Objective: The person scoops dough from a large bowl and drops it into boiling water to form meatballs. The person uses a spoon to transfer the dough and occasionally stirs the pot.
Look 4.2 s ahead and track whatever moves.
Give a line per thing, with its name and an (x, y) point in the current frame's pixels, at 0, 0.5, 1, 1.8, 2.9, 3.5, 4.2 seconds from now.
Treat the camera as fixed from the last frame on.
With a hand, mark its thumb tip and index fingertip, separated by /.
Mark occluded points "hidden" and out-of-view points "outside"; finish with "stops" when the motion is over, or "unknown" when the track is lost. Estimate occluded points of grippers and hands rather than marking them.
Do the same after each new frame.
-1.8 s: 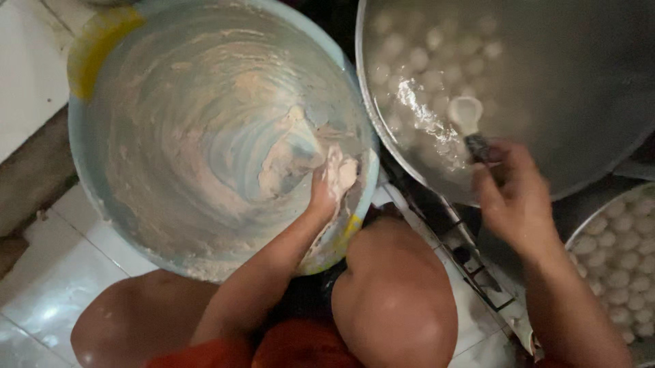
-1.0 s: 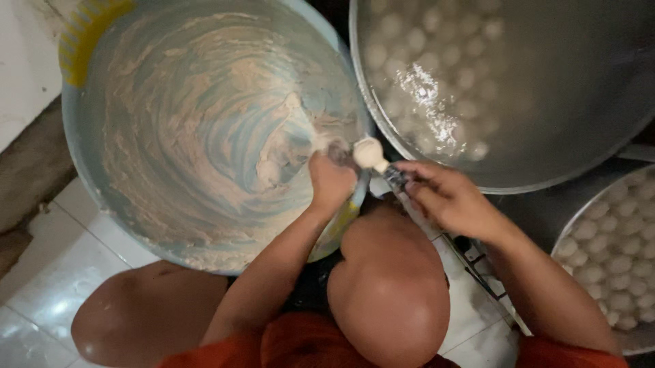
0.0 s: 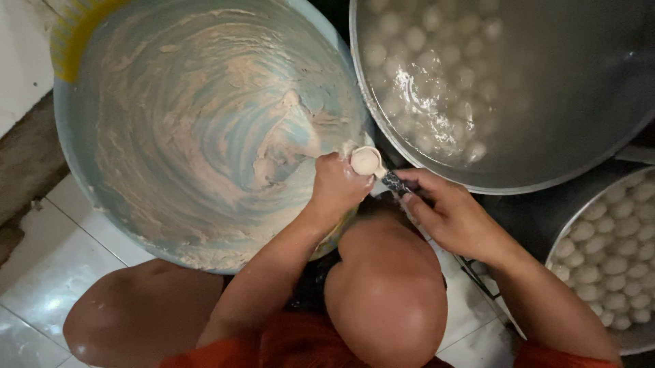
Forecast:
white spoon with dark handle: (379, 171) (511, 117) (443, 138) (368, 158) hidden hidden hidden
left hand: (373, 165)/(363, 158) (346, 152)/(349, 156) (361, 153)/(357, 150) (301, 140)/(316, 145) (275, 175)/(248, 141) (258, 122)/(232, 129) (256, 143)/(251, 128)
right hand: (406, 199)/(396, 176) (512, 152)/(518, 131) (459, 170)/(448, 156) (391, 190)/(381, 152) (452, 167)/(487, 146) (426, 238)/(443, 217) (417, 288)/(426, 271)

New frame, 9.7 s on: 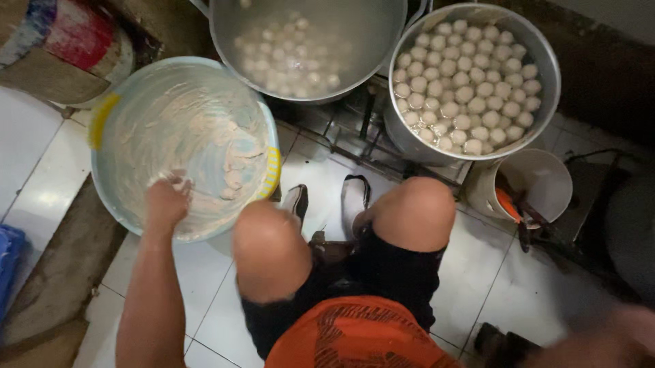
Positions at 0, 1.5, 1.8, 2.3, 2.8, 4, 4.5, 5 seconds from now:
light blue dough basin with yellow handles: (184, 148) (199, 149) (196, 157) (186, 151) (190, 151) (186, 153) (190, 147) (205, 150)
low dark wooden stool: (333, 250) (314, 255) (319, 272) (343, 286) stops
left hand: (195, 178)/(185, 172) (241, 174)/(232, 173) (245, 200)/(235, 206) (247, 221)/(237, 213) (244, 221)/(233, 226) (239, 213)/(235, 197) (261, 212)/(249, 202) (245, 226)/(248, 225)
right hand: outside (302, 264)/(310, 236) (309, 290)/(314, 256) (336, 141)/(347, 132) (353, 139)/(365, 131) (491, 188)/(496, 200) (410, 197)/(420, 196) (266, 179)/(263, 174)

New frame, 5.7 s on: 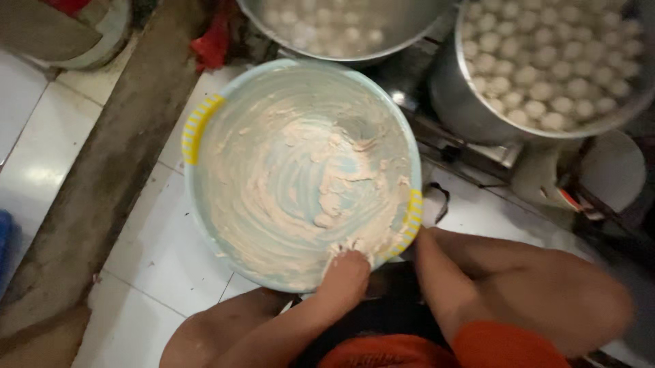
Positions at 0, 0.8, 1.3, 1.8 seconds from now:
light blue dough basin with yellow handles: (303, 176) (348, 182) stops
left hand: (360, 274)/(359, 271) (417, 223)/(399, 204) (362, 245)/(348, 239) (374, 250)/(368, 248)
right hand: (369, 202)/(367, 199) (515, 186)/(518, 162) (425, 233)/(410, 201) (413, 222)/(413, 221)

